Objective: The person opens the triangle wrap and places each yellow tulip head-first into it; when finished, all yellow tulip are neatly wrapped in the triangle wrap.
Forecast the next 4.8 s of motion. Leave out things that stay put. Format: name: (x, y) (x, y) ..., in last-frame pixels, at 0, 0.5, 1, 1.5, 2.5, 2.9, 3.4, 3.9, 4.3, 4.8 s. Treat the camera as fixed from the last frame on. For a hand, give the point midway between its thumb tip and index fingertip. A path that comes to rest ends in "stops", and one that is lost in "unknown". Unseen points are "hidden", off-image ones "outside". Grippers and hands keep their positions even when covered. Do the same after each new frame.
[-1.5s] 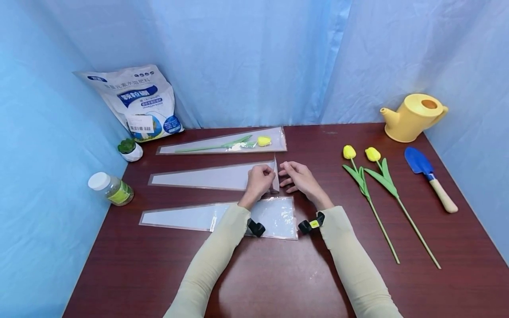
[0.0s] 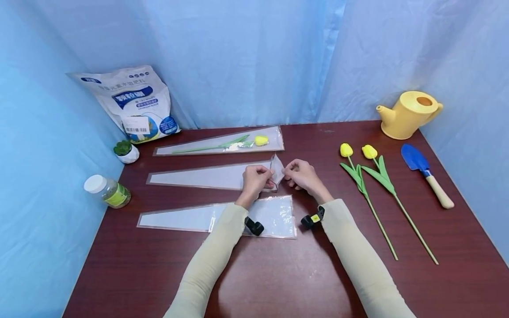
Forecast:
right hand: (288, 170) (292, 175) (293, 175) (298, 168) (388, 183) (401, 200) (404, 202) (403, 203) (399, 197) (392, 193)

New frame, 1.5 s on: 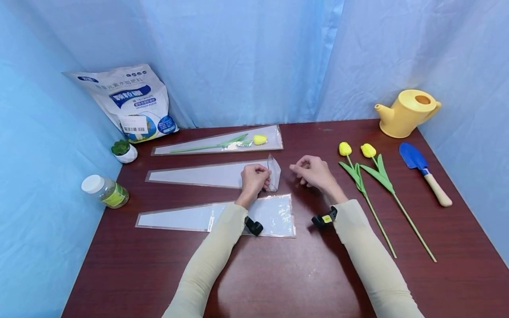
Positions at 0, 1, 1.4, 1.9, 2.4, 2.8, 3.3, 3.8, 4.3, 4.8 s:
yellow tulip with green stem: (393, 193) (393, 193) (393, 193) (396, 194) (396, 193) (397, 190) (391, 185) (385, 181) (379, 179) (374, 175)
right hand: (297, 168) (387, 182) (399, 198) (403, 201) (401, 201) (397, 196) (391, 191) (384, 186) (377, 180) (373, 174)

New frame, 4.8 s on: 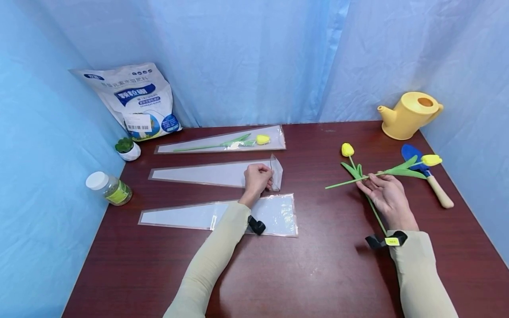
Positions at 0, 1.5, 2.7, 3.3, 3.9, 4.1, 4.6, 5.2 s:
yellow tulip with green stem: (377, 175) (336, 155) (328, 156) (327, 156) (314, 157) (311, 157) (303, 159) (295, 162)
right hand: (376, 174) (331, 154) (323, 156) (321, 154) (314, 153) stops

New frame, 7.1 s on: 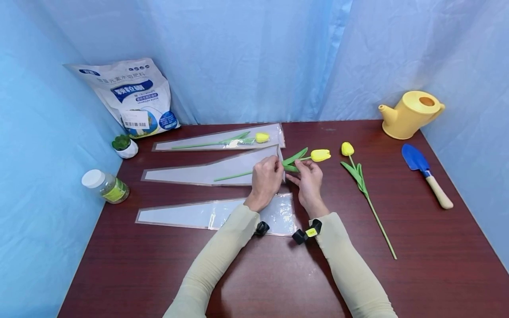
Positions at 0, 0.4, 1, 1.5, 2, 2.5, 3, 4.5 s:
yellow tulip with green stem: (267, 170) (266, 169) (258, 171) (255, 171) (253, 171) (256, 171) (256, 171) (259, 168)
left hand: (282, 165) (280, 164) (284, 164) (287, 161) (291, 160) (273, 150) (263, 166) (262, 162)
right hand: (303, 161) (308, 158) (297, 160) (293, 162) (293, 162) (296, 161) (298, 161) (314, 154)

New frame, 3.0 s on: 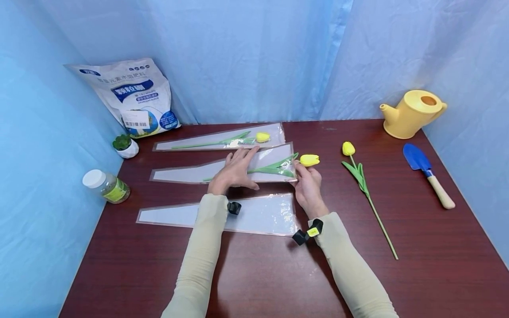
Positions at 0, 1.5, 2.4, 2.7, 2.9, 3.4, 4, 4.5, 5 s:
yellow tulip with green stem: (257, 170) (259, 168) (245, 170) (238, 170) (235, 171) (229, 171) (225, 172) stops
right hand: (298, 161) (315, 154) (307, 156) (303, 156) (302, 156) (296, 157) (292, 166) (292, 173) (293, 175)

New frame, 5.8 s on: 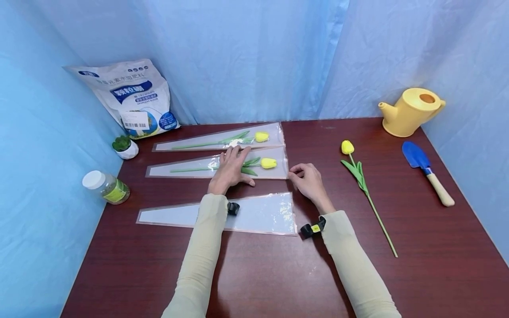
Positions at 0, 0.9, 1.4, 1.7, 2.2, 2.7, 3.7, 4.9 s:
left hand: (258, 163) (265, 176) (272, 207) (277, 218) (278, 231) unknown
right hand: (293, 173) (300, 189) (299, 205) (297, 208) (295, 211) (294, 209) (291, 206) (291, 193)

